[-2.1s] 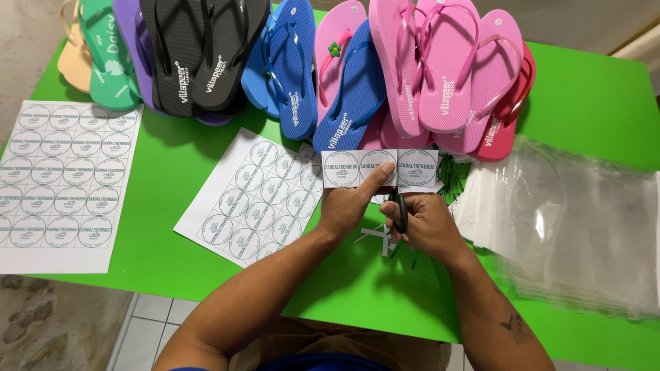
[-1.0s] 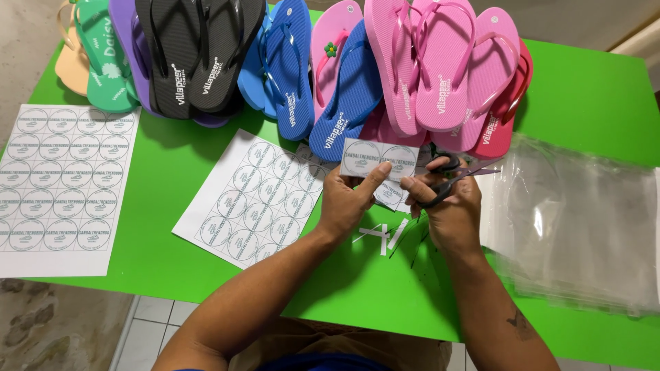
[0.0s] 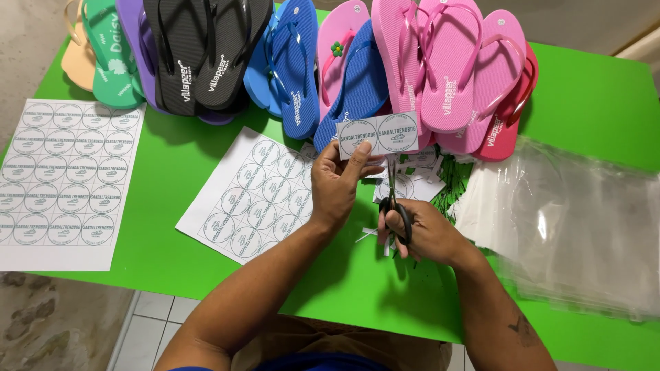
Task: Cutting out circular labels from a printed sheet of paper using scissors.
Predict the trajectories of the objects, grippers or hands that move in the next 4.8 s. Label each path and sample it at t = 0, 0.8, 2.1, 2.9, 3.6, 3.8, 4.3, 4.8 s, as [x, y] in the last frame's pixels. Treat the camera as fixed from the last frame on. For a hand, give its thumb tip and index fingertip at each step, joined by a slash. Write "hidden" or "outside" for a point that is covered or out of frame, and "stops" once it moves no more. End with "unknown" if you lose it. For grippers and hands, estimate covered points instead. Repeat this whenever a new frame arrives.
printed label strip piece: [376, 136] [393, 150] [394, 150] [393, 149] [392, 148] [388, 150] stops
left hand: [367, 146]/[367, 151] [385, 157]/[380, 164] [387, 154]/[383, 162] [386, 154]/[381, 161] [386, 152]/[381, 160] [381, 150]/[377, 155] [388, 152]/[382, 159] [388, 152]/[382, 158]

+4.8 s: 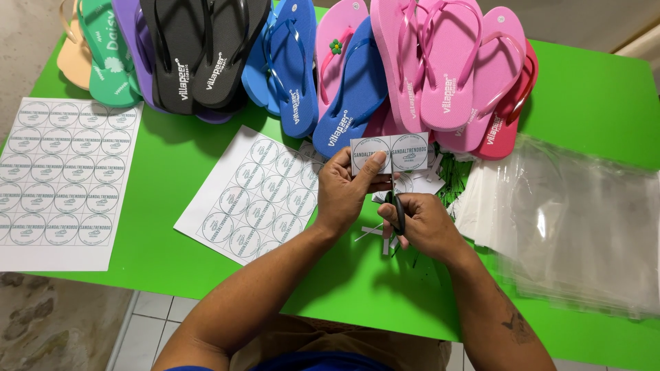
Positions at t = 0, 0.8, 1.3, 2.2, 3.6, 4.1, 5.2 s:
printed label strip piece: [389, 154] [387, 154] [392, 159] [391, 158] [392, 166] [390, 165] [386, 172]

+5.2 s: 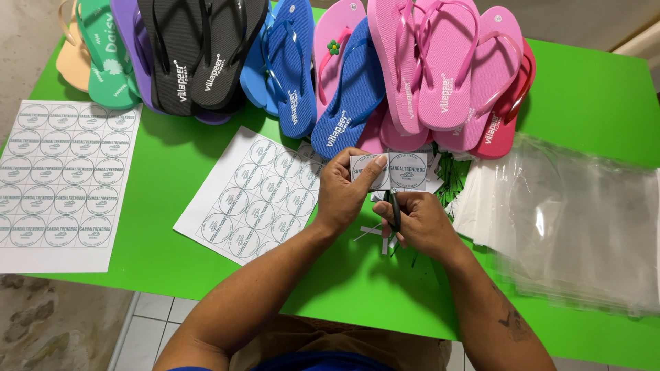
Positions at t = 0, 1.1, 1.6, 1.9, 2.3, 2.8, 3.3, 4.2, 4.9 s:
black-handled scissors: [393, 202] [442, 179] [446, 178] [412, 192] [396, 203] stops
printed label strip piece: [384, 171] [389, 185] [399, 167] [374, 144] stops
left hand: [384, 159]/[376, 167] [408, 192]/[396, 168] [401, 174]/[390, 174] [378, 151]/[374, 156] stops
right hand: [375, 201]/[385, 225] [401, 181]/[428, 164] [402, 180]/[428, 166] [402, 181]/[391, 194] [385, 197]/[378, 223] [383, 193]/[376, 223] [383, 194]/[377, 224] [381, 196]/[379, 225] [380, 198]/[382, 227]

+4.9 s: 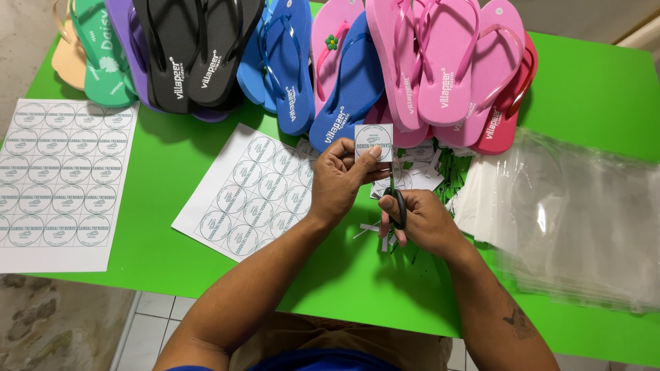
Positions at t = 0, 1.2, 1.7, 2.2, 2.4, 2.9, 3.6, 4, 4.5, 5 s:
printed label strip piece: [373, 143] [369, 152] [368, 153] [369, 153] [367, 153] [371, 157] [371, 156] [368, 158] stops

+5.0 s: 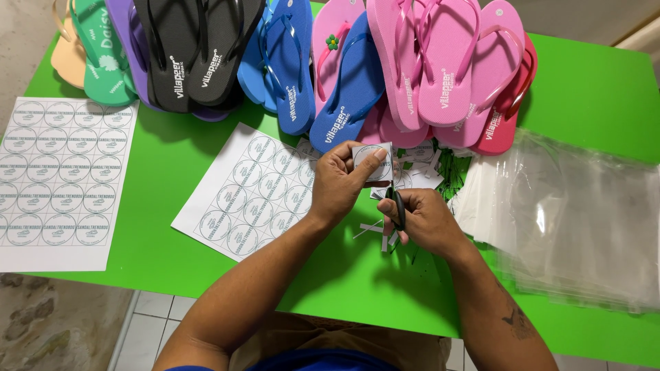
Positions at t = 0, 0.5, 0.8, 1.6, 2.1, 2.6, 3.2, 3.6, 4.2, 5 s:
black-handled scissors: [396, 199] [395, 199] [397, 199] [397, 198] [423, 185] [470, 168] [466, 167] [442, 171] [447, 171] [429, 160]
printed label strip piece: [372, 162] [372, 163] [374, 165] [374, 167] [374, 164] [384, 173] [395, 183] [391, 186] [393, 185] [397, 187]
left hand: [388, 153]/[382, 155] [383, 152]/[379, 154] [384, 154]/[379, 156] [387, 156]/[381, 157] [389, 153]/[383, 156] [399, 164]/[396, 157] [397, 185]/[398, 180] [392, 181]/[392, 176] [384, 184]/[385, 174] [387, 187]/[397, 185]
right hand: [378, 200]/[387, 225] [376, 200]/[385, 225] [377, 198]/[387, 226] [379, 197]/[387, 224] [413, 171]/[404, 202] [459, 157]/[442, 160] [449, 155]/[440, 159] [420, 162]/[423, 162] [419, 156]/[439, 156] [404, 166]/[429, 156]

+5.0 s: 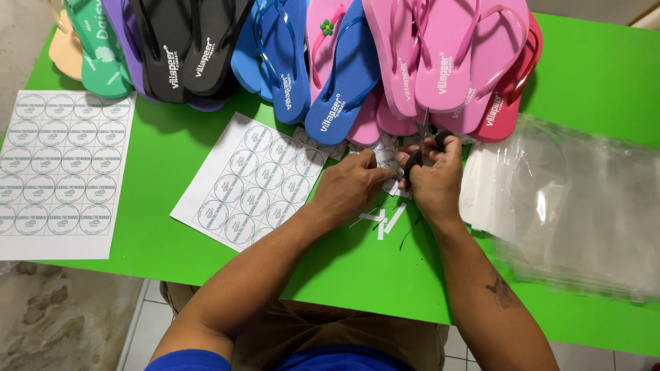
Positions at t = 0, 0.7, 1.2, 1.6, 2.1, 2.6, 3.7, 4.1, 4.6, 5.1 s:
black-handled scissors: [425, 147] [428, 148] [430, 151] [419, 145] [471, 144] [526, 142] [406, 157] stops
printed label strip piece: [392, 175] [391, 175] [389, 174] [386, 170] [394, 175] [395, 175] [371, 170] stops
shorter, partly cut label sheet: [251, 183] [251, 183] [251, 183] [251, 183] [251, 183] [251, 183] [251, 183] [248, 194] [235, 192] [75, 154]
left hand: [382, 175]/[392, 173] [373, 176]/[392, 174] [379, 176]/[379, 168] [379, 176]/[382, 167] [387, 182]/[387, 170] [396, 177]/[389, 162] [301, 164]/[281, 159] [217, 189]/[187, 182] [196, 189]/[181, 189] [24, 155]/outside
right hand: [400, 153]/[425, 143] [402, 152]/[426, 149] [407, 152]/[432, 145] [408, 154]/[428, 141] [451, 125]/[470, 131] [517, 131]/[476, 151] [404, 165]/[415, 158] [410, 170]/[422, 154] stops

